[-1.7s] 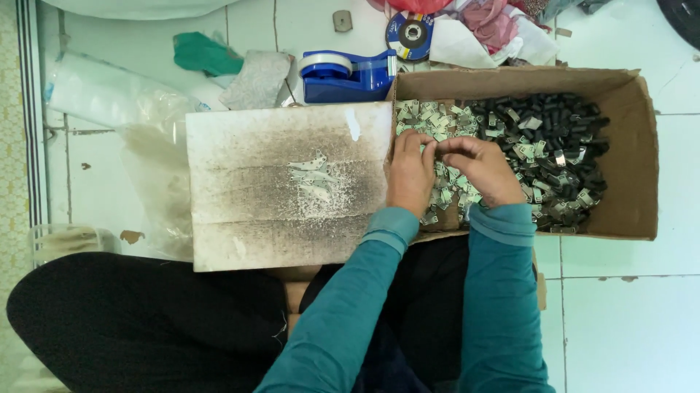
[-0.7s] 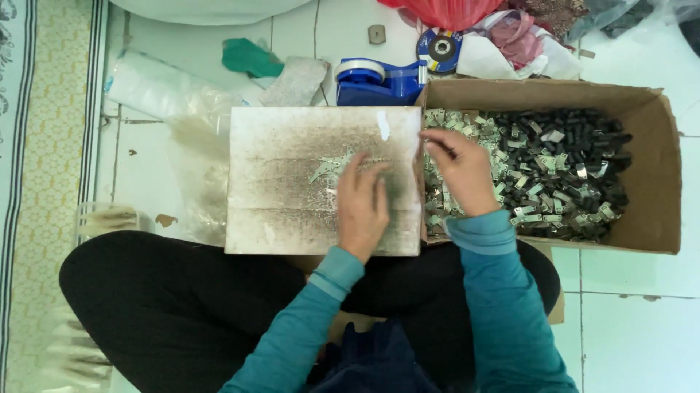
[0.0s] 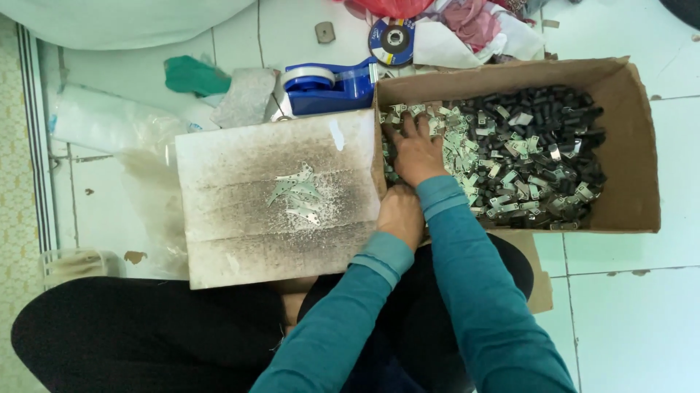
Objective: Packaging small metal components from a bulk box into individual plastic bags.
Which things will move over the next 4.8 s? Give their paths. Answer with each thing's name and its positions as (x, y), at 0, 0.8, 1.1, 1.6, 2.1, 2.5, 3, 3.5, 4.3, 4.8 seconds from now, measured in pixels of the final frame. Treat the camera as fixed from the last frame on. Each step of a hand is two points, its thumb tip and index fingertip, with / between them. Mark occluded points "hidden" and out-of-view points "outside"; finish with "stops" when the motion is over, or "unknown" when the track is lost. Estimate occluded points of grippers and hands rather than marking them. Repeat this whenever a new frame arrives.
left hand: (411, 211)/(405, 210) (414, 206)/(415, 204) (417, 205)/(417, 201) (419, 198)/(425, 183) (366, 215)/(378, 195) (357, 221)/(378, 209) (412, 212)/(409, 211) (411, 211)/(412, 216) (414, 213)/(415, 213) (417, 207)/(418, 208)
right hand: (401, 155)/(388, 132) (452, 140)/(453, 140) (435, 148)/(436, 147) (434, 163)/(431, 147) (368, 174)/(356, 159) (378, 167)/(367, 152) (427, 164)/(419, 144) (412, 182)/(397, 179) (413, 177)/(398, 172) (405, 161)/(396, 153)

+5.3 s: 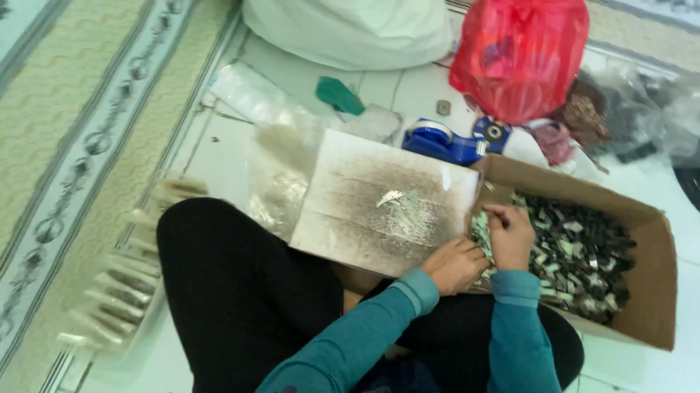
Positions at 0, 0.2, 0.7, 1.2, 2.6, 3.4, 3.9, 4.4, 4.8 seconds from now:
small clear plastic bag: hidden hidden hidden (279, 176) (340, 241) (372, 206) (374, 195) (407, 205) (378, 157)
left hand: (486, 268)/(480, 268) (426, 239)/(434, 233) (278, 177)/(263, 174) (258, 175)/(246, 167) (341, 217)/(337, 181) (335, 183)/(361, 162) (352, 177)/(375, 157) (386, 183)/(404, 165) (341, 147)/(377, 103)
right hand: (494, 213)/(488, 205) (450, 211)/(441, 205) (308, 232)/(298, 220) (303, 222)/(293, 214) (343, 234)/(357, 229) (415, 175)/(414, 164) (396, 212)/(395, 204) (434, 173)/(438, 158) (418, 227)/(425, 215)

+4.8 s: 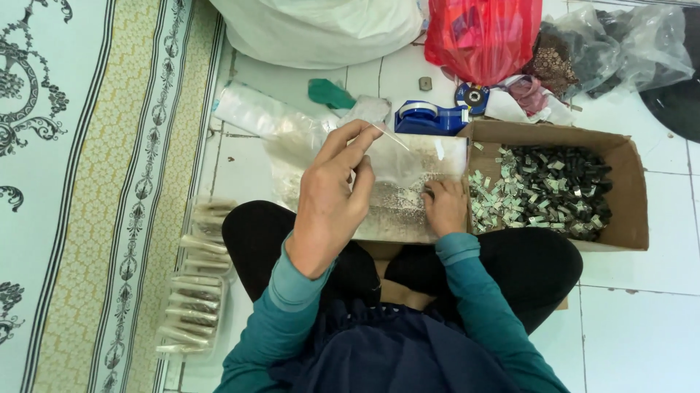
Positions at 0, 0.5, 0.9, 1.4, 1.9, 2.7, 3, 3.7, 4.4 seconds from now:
small clear plastic bag: (389, 164) (414, 192) (401, 184) (394, 188) (403, 198) (409, 201) (407, 201) (401, 186) (402, 194)
left hand: (363, 163)/(381, 129) (395, 187)/(404, 168) (378, 180)/(386, 158) (373, 185)/(383, 157) (385, 192)/(391, 171) (391, 199)/(397, 180) (392, 199)/(398, 179) (383, 186)/(389, 158) (382, 191)/(387, 168)
right hand: (422, 194)/(425, 183) (436, 181)/(435, 170) (434, 160)/(433, 152) (417, 176)/(419, 173) (422, 187)/(422, 184) (425, 196)/(425, 188) (415, 184)/(414, 172) (428, 196)/(429, 190) (429, 179)/(427, 171)

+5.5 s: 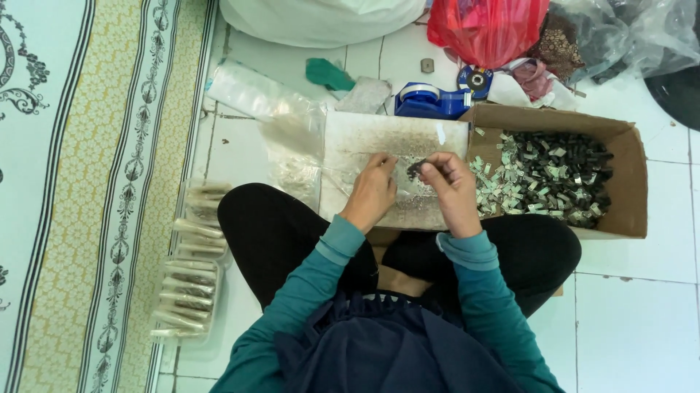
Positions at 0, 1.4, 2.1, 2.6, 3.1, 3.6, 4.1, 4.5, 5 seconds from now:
small clear plastic bag: (409, 187) (404, 183) (405, 185) (391, 174) (407, 175) (387, 174) (394, 176) (407, 176) (400, 168)
curved flat metal piece: hidden (427, 182) (404, 168) hidden hidden hidden hidden hidden hidden
curved flat metal piece: hidden hidden hidden hidden hidden hidden (411, 199) (406, 160) hidden
left hand: (390, 178)/(396, 157) (387, 178)/(391, 157) (387, 179)/(391, 158) (371, 180)/(378, 144) (385, 172)/(390, 146) (367, 175)/(370, 144) (377, 174)/(382, 147) (386, 171)/(388, 145) (381, 172)/(383, 134)
right hand: (423, 164)/(424, 159) (422, 185)/(432, 177) (415, 164)/(416, 152) (415, 164)/(417, 156) (439, 150)/(448, 143) (404, 169)/(407, 164) (408, 168)/(413, 165) (420, 153)/(419, 143) (417, 193)/(423, 189)

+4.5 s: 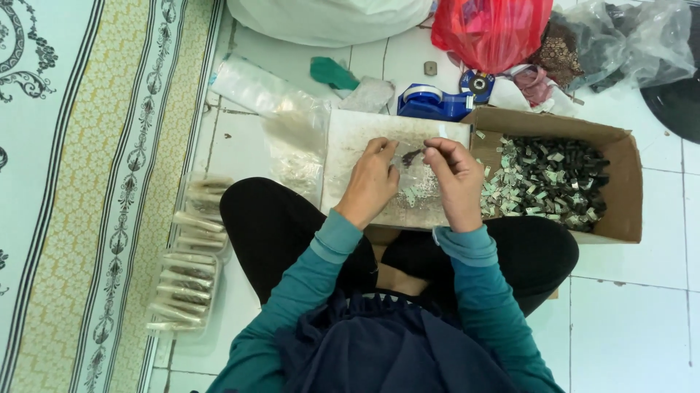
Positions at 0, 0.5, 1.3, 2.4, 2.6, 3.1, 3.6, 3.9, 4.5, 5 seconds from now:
small clear plastic bag: (412, 172) (409, 161) (409, 175) (389, 152) (359, 154) (371, 142) (391, 126) (390, 120) (379, 184) (389, 181)
curved flat metal piece: (411, 196) (411, 196) (411, 196) (378, 152) hidden hidden hidden hidden hidden hidden
left hand: (392, 167)/(394, 141) (390, 164)/(394, 128) (386, 174)/(388, 144) (374, 139)/(374, 111) (341, 133)/(339, 104) (317, 124)/(308, 97) (295, 167)/(294, 152) (291, 167)/(292, 150) (352, 161)/(358, 149) (390, 164)/(390, 150)
right hand: (426, 149)/(426, 140) (419, 192)/(424, 189) (426, 160)/(427, 147) (399, 139)/(396, 129) (378, 138)/(376, 118) (377, 152)/(381, 148) (392, 131)/(403, 121) (397, 110)/(405, 104) (400, 215)/(394, 207) (402, 194)/(399, 190)

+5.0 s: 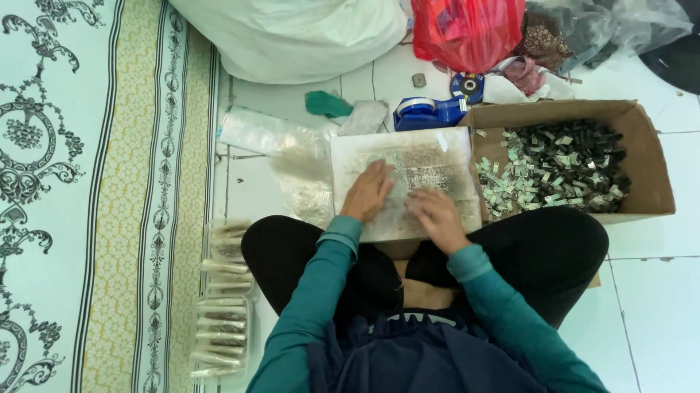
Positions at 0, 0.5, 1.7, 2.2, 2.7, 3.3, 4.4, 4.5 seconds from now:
small clear plastic bag: (396, 196) (398, 150) (391, 185) (396, 182) (398, 209) stops
left hand: (394, 180)/(392, 166) (318, 160)/(331, 156) (397, 216)/(397, 192) (390, 214)/(397, 196) (390, 215)/(389, 213) (386, 221)/(392, 210) (390, 217)/(388, 210) (390, 214)/(389, 211)
right hand: (410, 207)/(407, 204) (407, 152)/(403, 149) (401, 181)/(407, 175) (400, 201)/(404, 185) (414, 213)/(414, 205) (409, 212)/(409, 207) (408, 214)/(411, 210) (412, 207)/(413, 208)

